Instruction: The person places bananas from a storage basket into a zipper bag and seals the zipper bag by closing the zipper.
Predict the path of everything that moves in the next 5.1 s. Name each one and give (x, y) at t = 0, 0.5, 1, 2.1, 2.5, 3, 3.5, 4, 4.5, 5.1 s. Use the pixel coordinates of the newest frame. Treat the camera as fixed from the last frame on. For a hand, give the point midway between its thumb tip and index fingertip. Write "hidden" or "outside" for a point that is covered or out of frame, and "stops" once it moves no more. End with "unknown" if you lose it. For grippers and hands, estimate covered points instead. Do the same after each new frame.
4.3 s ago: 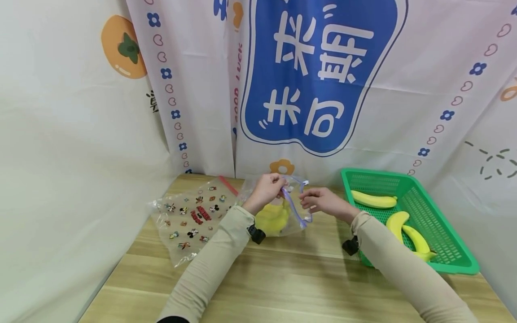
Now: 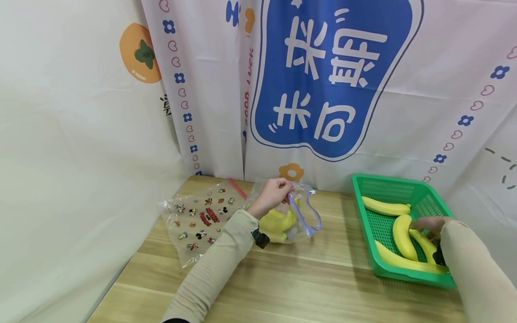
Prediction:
yellow banana: (427, 246) (428, 246) hidden (396, 216) (383, 212) (368, 207) (347, 208) (328, 209) (315, 210) (305, 213)

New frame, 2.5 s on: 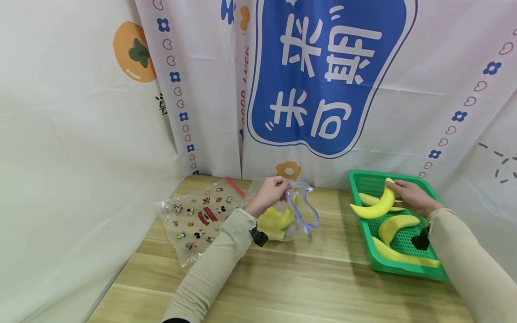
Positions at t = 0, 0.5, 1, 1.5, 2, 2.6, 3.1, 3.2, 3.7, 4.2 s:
yellow banana: (380, 208) (364, 203) (344, 205) (325, 206) (313, 208) (303, 210) (294, 214) (293, 214) (288, 217) (283, 217)
right hand: (377, 184) (363, 179) (344, 180) (327, 180) (313, 183) (301, 193) (297, 200) (296, 200) (293, 205) (288, 207)

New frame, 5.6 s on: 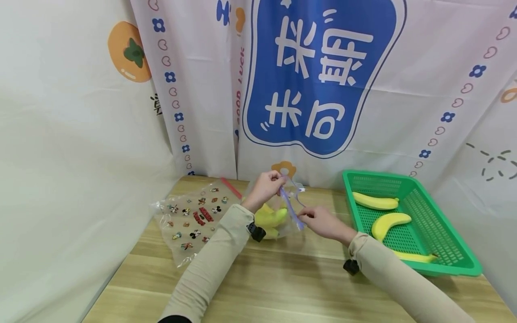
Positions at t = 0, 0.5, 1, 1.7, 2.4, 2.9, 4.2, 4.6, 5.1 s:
clear zipper bag with purple zip: (278, 210) (277, 210) (279, 207) (285, 203) (291, 204) (293, 204) (301, 201) stops
left hand: (279, 181) (281, 177) (283, 170) (283, 163) (276, 165) (271, 169) (261, 166) (262, 171) (263, 174)
right hand: (290, 218) (288, 226) (293, 218) (311, 201) (320, 186) (321, 187) (334, 175) (334, 169) (341, 167)

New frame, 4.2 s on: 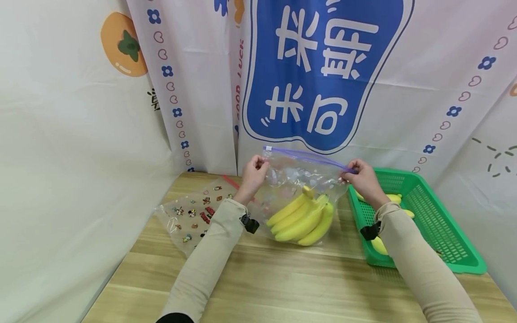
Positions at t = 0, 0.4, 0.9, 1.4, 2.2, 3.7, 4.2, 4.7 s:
clear zipper bag with purple zip: (302, 199) (303, 200) (305, 201) (304, 201) (304, 203) (300, 210) stops
right hand: (336, 173) (337, 167) (343, 164) (341, 164) (330, 166) (278, 163) (274, 167) (273, 169)

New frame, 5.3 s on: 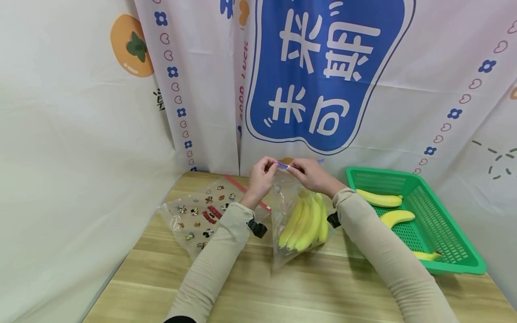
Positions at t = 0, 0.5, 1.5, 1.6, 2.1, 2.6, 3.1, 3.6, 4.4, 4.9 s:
right hand: (282, 172) (283, 172) (295, 175) (296, 175) (304, 176) (310, 176) (315, 177) (321, 176) (329, 176) (338, 178)

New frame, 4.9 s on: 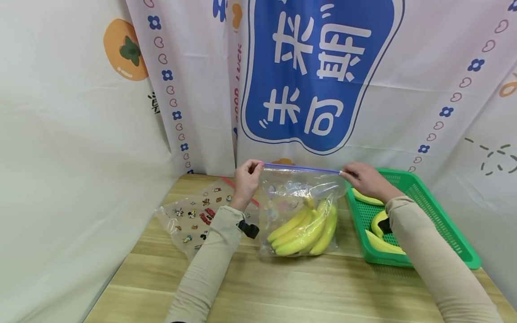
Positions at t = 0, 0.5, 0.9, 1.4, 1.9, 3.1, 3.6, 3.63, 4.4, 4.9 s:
clear zipper bag with purple zip: (301, 212) (300, 211) (301, 211) (304, 198) (306, 179) (303, 173) stops
left hand: (257, 165) (254, 165) (255, 166) (259, 154) (262, 144) (263, 141) (259, 160) (259, 163) (243, 191) (237, 204)
right hand: (333, 177) (342, 178) (342, 177) (343, 165) (345, 153) (339, 149) (325, 166) (324, 168) (284, 201) (291, 201)

